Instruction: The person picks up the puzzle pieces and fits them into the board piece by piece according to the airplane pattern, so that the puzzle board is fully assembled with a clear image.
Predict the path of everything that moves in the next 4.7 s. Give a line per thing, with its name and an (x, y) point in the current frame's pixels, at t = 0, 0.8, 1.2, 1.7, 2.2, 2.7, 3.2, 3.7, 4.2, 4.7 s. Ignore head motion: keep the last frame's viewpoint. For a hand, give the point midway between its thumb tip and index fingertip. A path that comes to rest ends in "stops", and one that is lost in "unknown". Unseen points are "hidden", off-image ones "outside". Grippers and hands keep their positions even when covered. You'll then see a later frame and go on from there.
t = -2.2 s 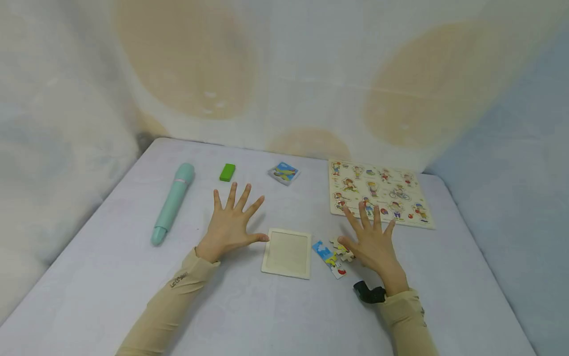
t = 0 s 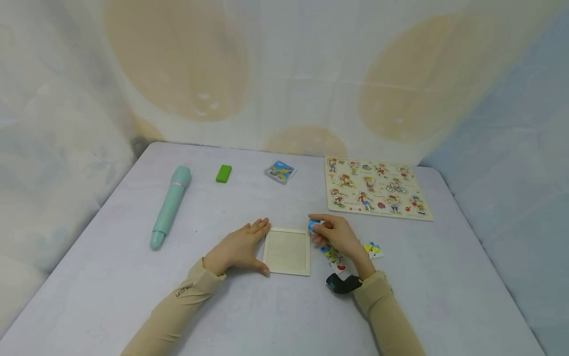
blue cloud corner puzzle piece: (314, 226) (278, 238) stops
blue and yellow edge puzzle piece: (328, 252) (328, 252) (328, 252) (328, 252) (328, 252) (328, 252) (328, 252) (324, 247) (323, 244) (315, 228)
right hand: (312, 223) (281, 235) (276, 235) (275, 234) (304, 228) (333, 227) (331, 242) (330, 242) (329, 243) (320, 229)

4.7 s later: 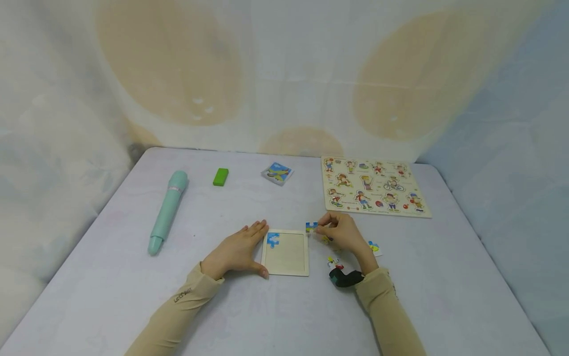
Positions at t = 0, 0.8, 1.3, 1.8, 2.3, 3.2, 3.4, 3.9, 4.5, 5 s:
blue and yellow edge puzzle piece: (312, 228) (276, 248) stops
blue sky puzzle piece: hidden (342, 237) (342, 237) (342, 237) (342, 237) hidden hidden (343, 230) (334, 223) (325, 216)
right hand: (317, 229) (284, 245) (279, 248) (279, 250) (283, 243) (332, 225) (339, 231) (344, 233) (333, 222) (325, 216)

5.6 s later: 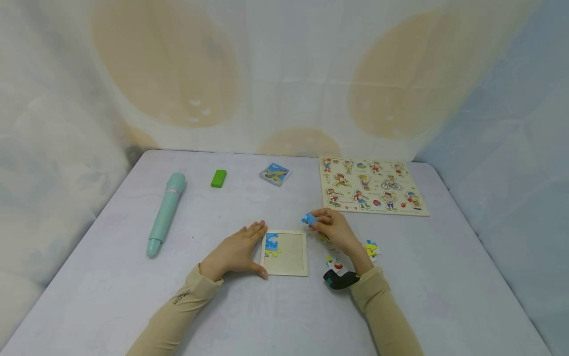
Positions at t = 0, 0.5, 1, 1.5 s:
blue sky puzzle piece: (309, 220) (299, 224) (285, 235) (283, 239)
right hand: (314, 219) (307, 222) (292, 232) (289, 237)

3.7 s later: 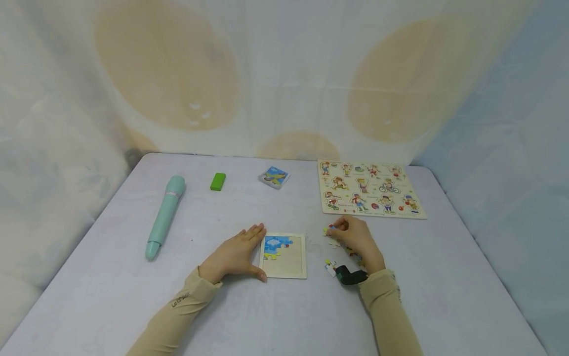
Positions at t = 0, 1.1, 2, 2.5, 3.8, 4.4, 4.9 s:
yellow and blue airplane body puzzle piece: (330, 230) (327, 224) (303, 236) (295, 237) (282, 254) stops
right hand: (332, 231) (322, 225) (305, 233) (301, 244) (289, 258) (295, 251) (327, 234)

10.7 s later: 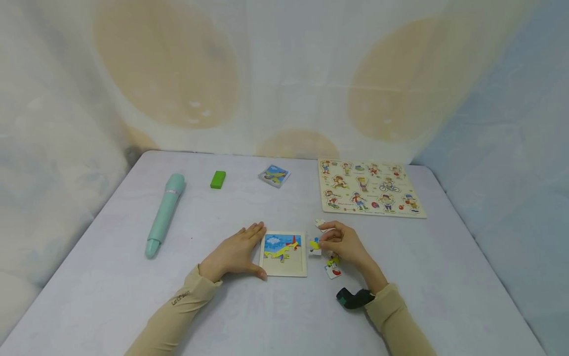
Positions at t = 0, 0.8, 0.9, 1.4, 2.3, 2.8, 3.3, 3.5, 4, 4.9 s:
yellow and white wing puzzle piece: (315, 246) (294, 260) stops
yellow and red puzzle piece: (333, 259) (333, 259) (333, 259) (333, 259) (333, 259) (334, 257) (334, 248) (331, 242) (316, 240) (279, 259)
right hand: (321, 237) (298, 253) (298, 254) (297, 255) (328, 238) (333, 251) (335, 248) (334, 240) (315, 236) (283, 254)

